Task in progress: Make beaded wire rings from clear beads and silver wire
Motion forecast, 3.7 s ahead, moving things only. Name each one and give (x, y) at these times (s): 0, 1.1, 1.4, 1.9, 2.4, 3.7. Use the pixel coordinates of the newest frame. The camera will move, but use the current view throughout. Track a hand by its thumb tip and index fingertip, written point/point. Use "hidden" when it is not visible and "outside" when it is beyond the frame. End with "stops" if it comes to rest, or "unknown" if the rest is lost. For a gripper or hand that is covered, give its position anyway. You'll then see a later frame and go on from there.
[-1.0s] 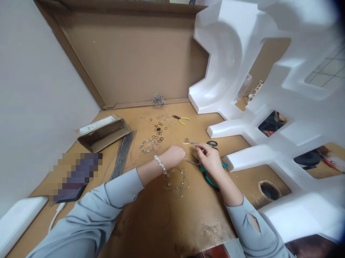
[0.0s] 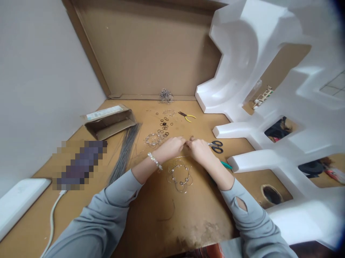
green-handled needle-nose pliers: (224, 165) (224, 165) (224, 165) (224, 165) (224, 165) (222, 153)
short silver wire piece: hidden (187, 140) (190, 137) (191, 139) (191, 141) (193, 151)
left hand: (183, 144)/(183, 147) (187, 141)/(185, 142) (188, 137)/(186, 139) (192, 139)/(188, 140) (193, 141)/(188, 142) (195, 148)/(189, 150)
right hand: (191, 145)/(188, 148) (190, 143)/(190, 142) (192, 140)/(191, 140) (192, 141)/(192, 142) (193, 148)/(192, 145) (236, 153)/(231, 144)

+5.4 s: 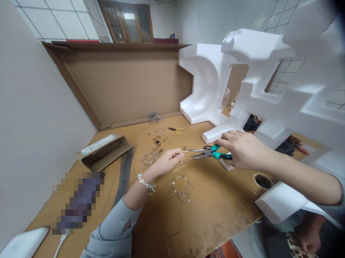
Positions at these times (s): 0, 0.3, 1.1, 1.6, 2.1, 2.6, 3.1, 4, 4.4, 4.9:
green-handled needle-nose pliers: (212, 152) (208, 155) (205, 157) (205, 157) (210, 160) (210, 164) (202, 168) (195, 164) stops
left hand: (186, 156)/(180, 163) (187, 155)/(181, 161) (187, 156)/(180, 162) (188, 157)/(181, 162) (188, 158)/(182, 166) (181, 150)/(177, 157) (184, 161)/(180, 167) (181, 165)/(178, 169) (175, 171)/(175, 175) (177, 170)/(177, 174)
right hand: (221, 155)/(217, 146) (217, 150)/(210, 144) (214, 152)/(208, 148) (214, 152)/(208, 149) (221, 160)/(216, 157) (211, 171)/(214, 168) (203, 173)/(207, 167) (185, 162)/(184, 164) (184, 168)/(184, 170) (183, 173)/(181, 175)

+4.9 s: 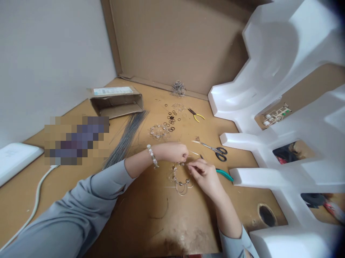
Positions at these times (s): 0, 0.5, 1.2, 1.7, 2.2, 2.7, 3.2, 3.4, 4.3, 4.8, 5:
green-handled needle-nose pliers: (219, 173) (219, 173) (219, 173) (219, 173) (219, 173) (219, 173) (219, 173) (219, 173) (219, 173) (208, 173) (212, 173)
beaded wire ring: (181, 178) (180, 176) (178, 173) (179, 168) (186, 170) (186, 171) (187, 171) (188, 172) (189, 170) (187, 173) (187, 172)
left hand: (183, 160)/(181, 163) (185, 161)/(184, 165) (192, 163)/(195, 161) (188, 154)/(190, 153) (185, 155)/(187, 154) (185, 156)/(186, 156) (190, 157)/(189, 161) stops
right hand: (190, 167)/(186, 168) (194, 166)/(190, 167) (194, 163)/(192, 165) (188, 170)/(190, 156) (194, 164)/(191, 163) (195, 163)/(192, 166) (196, 165)/(195, 155) (196, 165)/(194, 156) (200, 163)/(197, 162) (211, 183)/(213, 166) (219, 182)/(216, 170)

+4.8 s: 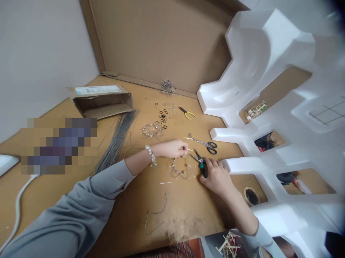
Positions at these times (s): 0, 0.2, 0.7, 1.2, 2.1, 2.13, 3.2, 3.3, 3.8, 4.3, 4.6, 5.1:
green-handled needle-nose pliers: (202, 164) (205, 163) (211, 170) (204, 169) (197, 163) (196, 163) (195, 164) (195, 164) (196, 165) (196, 166) (198, 166) (200, 166)
right hand: (204, 174)/(205, 159) (211, 172)/(208, 162) (220, 173)/(214, 163) (217, 172)/(211, 168) (206, 164)/(204, 163) (205, 163)/(204, 163) (206, 164)/(205, 164) (206, 165)/(206, 164) (209, 165)/(207, 163) (210, 168)/(208, 166) (213, 167)/(210, 165) (213, 168)/(210, 163)

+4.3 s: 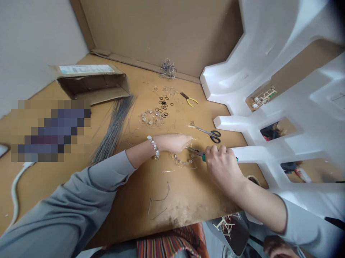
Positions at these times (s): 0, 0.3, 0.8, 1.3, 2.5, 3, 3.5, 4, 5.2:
green-handled needle-nose pliers: (204, 156) (207, 156) (209, 156) (211, 158) (212, 159) (212, 161) (212, 161) (208, 159) (220, 163)
beaded wire ring: (184, 158) (186, 159) (185, 158) (189, 159) (189, 162) (189, 163) (188, 160) (186, 163) (200, 154)
left hand: (189, 145)/(187, 147) (188, 145)/(187, 147) (187, 148)/(186, 147) (190, 146)/(187, 148) (190, 149)/(190, 152) (190, 150)/(190, 153) (188, 148)/(185, 152) (193, 152)/(190, 155) (204, 139)/(200, 141)
right hand: (215, 157)/(213, 155) (218, 156)/(215, 155) (218, 157)/(215, 152) (220, 160)/(217, 157) (222, 161)/(220, 160) (218, 164)/(218, 164) (212, 164)/(213, 157) (207, 162)/(210, 154) (208, 140)/(205, 139)

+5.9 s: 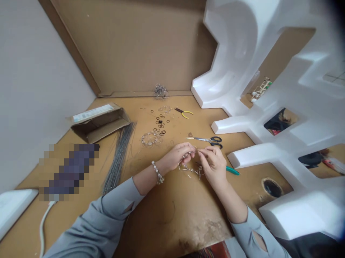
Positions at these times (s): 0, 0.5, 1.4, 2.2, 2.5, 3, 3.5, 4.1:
green-handled needle-nose pliers: (227, 169) (227, 169) (227, 169) (235, 163) (221, 161) (217, 157) stops
beaded wire ring: (191, 164) (191, 163) (192, 162) (192, 154) (190, 158) stops
left hand: (194, 150)/(193, 153) (194, 147)/(192, 155) (194, 147)/(192, 154) (188, 137)/(187, 144) (188, 138)/(187, 146) stops
right hand: (201, 154)/(197, 151) (200, 154)/(197, 152) (212, 156)/(211, 147) (233, 174)/(230, 164) (227, 173)/(228, 157) (218, 166)/(222, 152) stops

